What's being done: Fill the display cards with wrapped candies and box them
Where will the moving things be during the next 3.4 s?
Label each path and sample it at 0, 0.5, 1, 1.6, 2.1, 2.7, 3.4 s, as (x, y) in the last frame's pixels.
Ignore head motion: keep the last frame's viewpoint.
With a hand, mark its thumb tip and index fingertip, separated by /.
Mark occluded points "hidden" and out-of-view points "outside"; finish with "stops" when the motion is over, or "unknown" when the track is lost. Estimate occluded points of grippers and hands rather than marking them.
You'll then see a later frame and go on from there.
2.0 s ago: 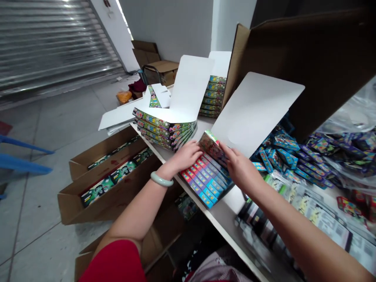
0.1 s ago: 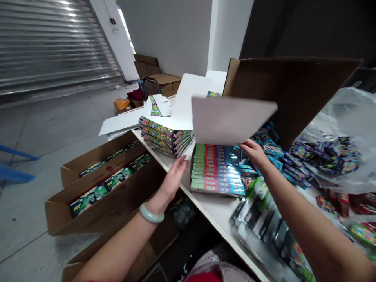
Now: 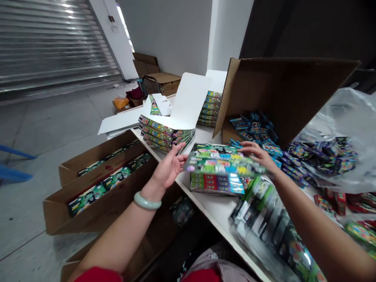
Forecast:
green printed display box filled with candy: (216, 168) (224, 181) (230, 182) (221, 180) (220, 179) (218, 179) (223, 178)
left hand: (179, 148)/(187, 148) (205, 173)/(196, 148) (202, 163)/(201, 156) (198, 188)/(198, 177) (193, 191)/(190, 187) (195, 191)/(191, 195) (202, 191)/(203, 176)
right hand: (242, 155)/(239, 152) (240, 180)/(237, 156) (244, 171)/(241, 161) (241, 192)/(238, 181) (241, 193)/(239, 182) (242, 195)/(238, 182) (241, 196)/(236, 184)

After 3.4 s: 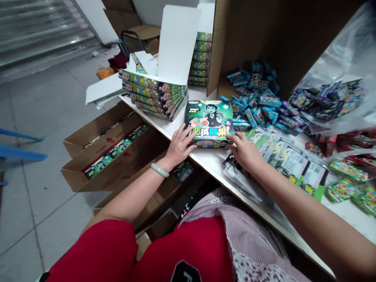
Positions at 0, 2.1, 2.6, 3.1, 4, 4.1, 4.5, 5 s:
green printed display box filled with candy: (209, 123) hidden hidden (224, 118) (208, 110) (208, 111) (210, 109) (214, 109)
right hand: (231, 146)/(227, 136) outside outside outside (213, 111)/(218, 106) (214, 114)/(219, 109) (217, 116)/(227, 115) (205, 147)/(213, 115)

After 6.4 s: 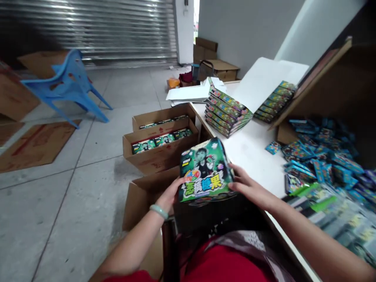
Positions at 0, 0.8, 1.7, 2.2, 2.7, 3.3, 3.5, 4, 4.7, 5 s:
green printed display box filled with candy: (204, 174) (179, 190) hidden hidden hidden hidden hidden hidden hidden hidden
empty display box with white open lid: (234, 99) (234, 99) (234, 99) (234, 99) (234, 99) (235, 99) (250, 88) (253, 155) (262, 148) (262, 148)
black and green display card in clear sleeve: hidden hidden hidden hidden hidden hidden hidden hidden (356, 250) outside
left hand: (190, 180)/(193, 176) (173, 189)/(171, 190) unknown

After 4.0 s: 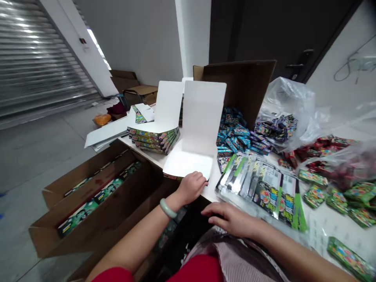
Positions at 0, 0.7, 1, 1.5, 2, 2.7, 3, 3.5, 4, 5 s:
empty display box with white open lid: (189, 162) (193, 152) stops
black and green display card in clear sleeve: hidden (266, 188) (273, 187) (305, 181) (288, 183) (275, 204) (276, 203) (270, 202) (279, 206) (275, 208)
left hand: (207, 181)/(204, 183) (264, 197)/(255, 176) (262, 180)/(255, 163) (294, 181)/(297, 167) (288, 180)/(284, 171) (286, 190)/(278, 178) (285, 183)/(279, 178) (271, 178)/(267, 175) (273, 198)/(266, 192) (269, 184)/(265, 176)
right hand: (208, 220)/(199, 216) (258, 178)/(263, 164) (273, 160)/(277, 157) (324, 176)/(323, 175) (300, 194)/(295, 182) (288, 199)/(281, 193) (291, 196)/(282, 192) (281, 191)/(277, 190) (285, 190)/(287, 191) (285, 215)/(280, 200)

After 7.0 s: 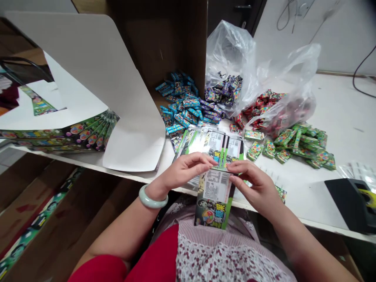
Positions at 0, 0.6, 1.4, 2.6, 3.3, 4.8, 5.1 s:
black and green display card in clear sleeve: (214, 198) (219, 193) (226, 194) (204, 148) (212, 160) stops
green wrapped candy: hidden (278, 148) (278, 148) (272, 147) (271, 157) (254, 146) (240, 162)
left hand: (211, 170)/(213, 171) (212, 166)/(213, 164) (223, 168)/(222, 165) (186, 136)/(184, 131) (207, 170)/(217, 151) (207, 178)/(213, 144) (209, 179)/(215, 145)
right hand: (232, 179)/(229, 174) (243, 171)/(237, 162) (286, 172)/(286, 176) (268, 149)/(266, 145) (270, 165)/(268, 148) (246, 161)/(245, 138) (237, 175)/(234, 152)

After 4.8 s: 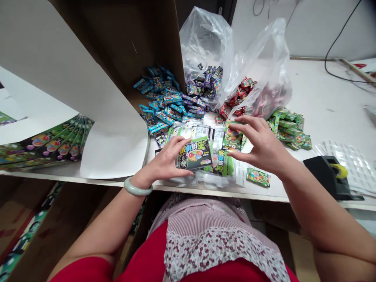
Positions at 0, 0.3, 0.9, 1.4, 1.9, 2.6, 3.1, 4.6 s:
black and green display card in clear sleeve: (194, 154) (196, 155) (193, 157) (183, 146) (180, 139) (183, 140) (195, 143) (184, 143)
green wrapped candy: (233, 137) (221, 155) (220, 156) hidden hidden hidden hidden hidden
red wrapped candy: hidden hidden hidden hidden hidden (240, 97) (220, 129) hidden
left hand: (193, 174)/(194, 140) (195, 175)/(196, 140) (191, 173)/(188, 141) (181, 158)/(178, 131) (179, 152)/(176, 127) (183, 151)/(180, 127) (193, 157)/(190, 129) (186, 161)/(178, 128)
right hand: (227, 153)/(224, 130) (220, 167)/(215, 145) (215, 160)/(212, 149) (227, 108)/(230, 106) (258, 120)/(259, 122) (242, 98)/(244, 91) (222, 136)/(225, 119) (198, 113)/(196, 108)

